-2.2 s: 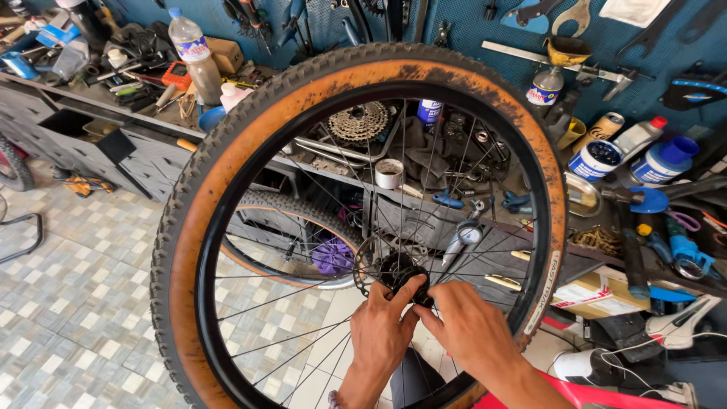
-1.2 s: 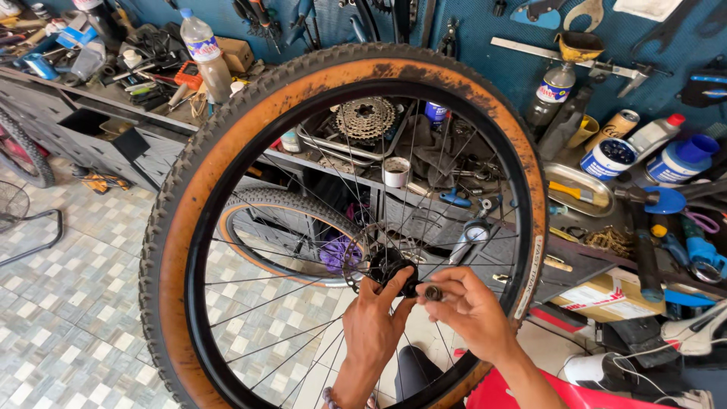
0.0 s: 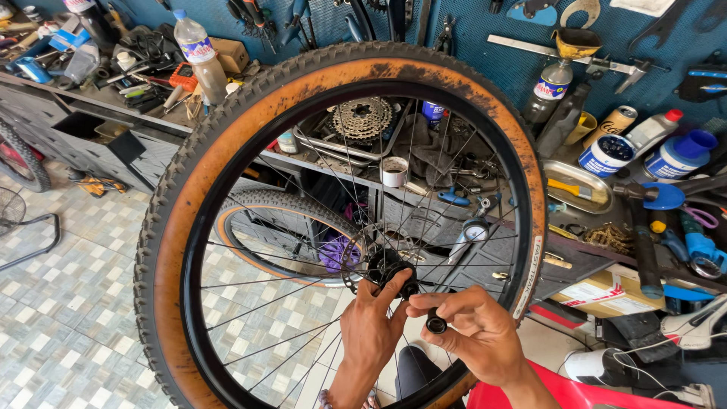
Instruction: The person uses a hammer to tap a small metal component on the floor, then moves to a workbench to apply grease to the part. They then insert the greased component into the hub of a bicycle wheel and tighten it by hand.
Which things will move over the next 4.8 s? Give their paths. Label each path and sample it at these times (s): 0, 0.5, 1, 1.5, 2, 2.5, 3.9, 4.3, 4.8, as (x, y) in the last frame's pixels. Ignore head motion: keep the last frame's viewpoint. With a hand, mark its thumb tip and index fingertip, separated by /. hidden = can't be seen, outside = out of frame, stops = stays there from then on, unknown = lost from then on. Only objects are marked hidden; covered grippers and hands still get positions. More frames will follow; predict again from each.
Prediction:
small black hub end cap: (436, 324) (423, 340) (441, 292) (414, 290) (402, 295) (401, 298) hidden hidden (396, 292)
left hand: (407, 307)/(405, 270) (412, 302)/(404, 270) (407, 303)/(404, 269) (406, 301)/(399, 270) (407, 300)/(401, 274) (406, 304)/(403, 273) (403, 298)/(401, 270) (403, 299)/(403, 271) (412, 303)/(377, 272)
right hand: (432, 336)/(442, 316) (424, 352)/(433, 333) (446, 309)/(441, 281) (429, 305)/(436, 285) (419, 310)/(427, 289) (413, 308)/(426, 290) (410, 301)/(417, 283) (404, 295)/(425, 290) (415, 307)/(417, 255)

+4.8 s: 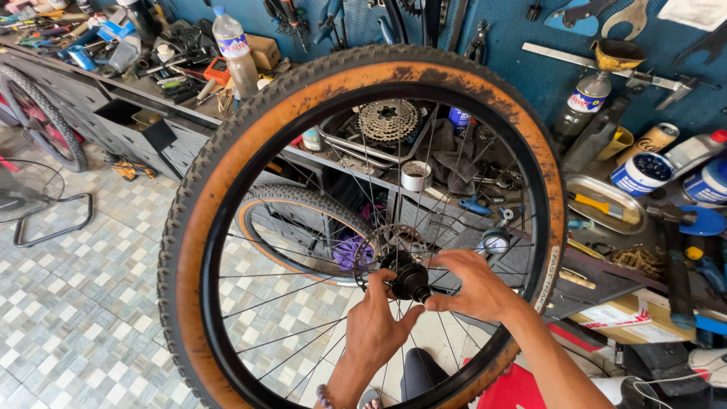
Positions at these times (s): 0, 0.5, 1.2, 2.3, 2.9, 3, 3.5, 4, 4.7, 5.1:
bicycle wheel with tan-wall tire: (386, 256) (380, 258) (377, 261) (376, 254) (378, 249) (378, 249) (376, 253) (379, 255) (371, 262) (369, 258)
small black hub end cap: (423, 294) (423, 294) (423, 294) (395, 287) (403, 290) (405, 290) (406, 294) (405, 297) hidden hidden
left hand: (422, 307)/(389, 274) (423, 310)/(370, 274) (409, 306)/(387, 287) (410, 321)/(384, 277) (415, 319)/(391, 278) (415, 320)/(391, 278) (412, 317)/(388, 276) (384, 311)/(385, 275) (376, 302)/(378, 273) (376, 301)/(377, 273)
right hand: (424, 312)/(430, 260) (398, 306)/(407, 268) (395, 307)/(412, 276) (414, 310)/(423, 289) (418, 310)/(436, 306) (415, 305)/(437, 307) (419, 314)/(429, 290) (404, 304)/(423, 295) (396, 293)/(424, 299) (398, 301)/(419, 283)

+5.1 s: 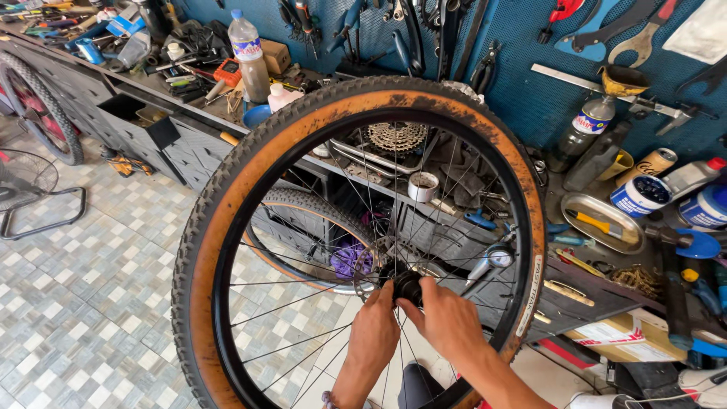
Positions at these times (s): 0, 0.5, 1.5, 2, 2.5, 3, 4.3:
bicycle wheel with tan-wall tire: (382, 266) (382, 267) (382, 267) (381, 266) (375, 266) (318, 287) (325, 238)
left hand: (387, 309)/(389, 281) (385, 306)/(390, 278) (384, 307)/(390, 280) (383, 306)/(388, 280) (374, 309)/(375, 283) (267, 307)/(274, 302) (315, 209)/(292, 225)
right hand: (409, 310)/(429, 293) (412, 304)/(406, 286) (404, 310)/(410, 288) (412, 312)/(415, 291) (432, 302)/(447, 255) (428, 277)/(440, 251) (416, 179)/(417, 175)

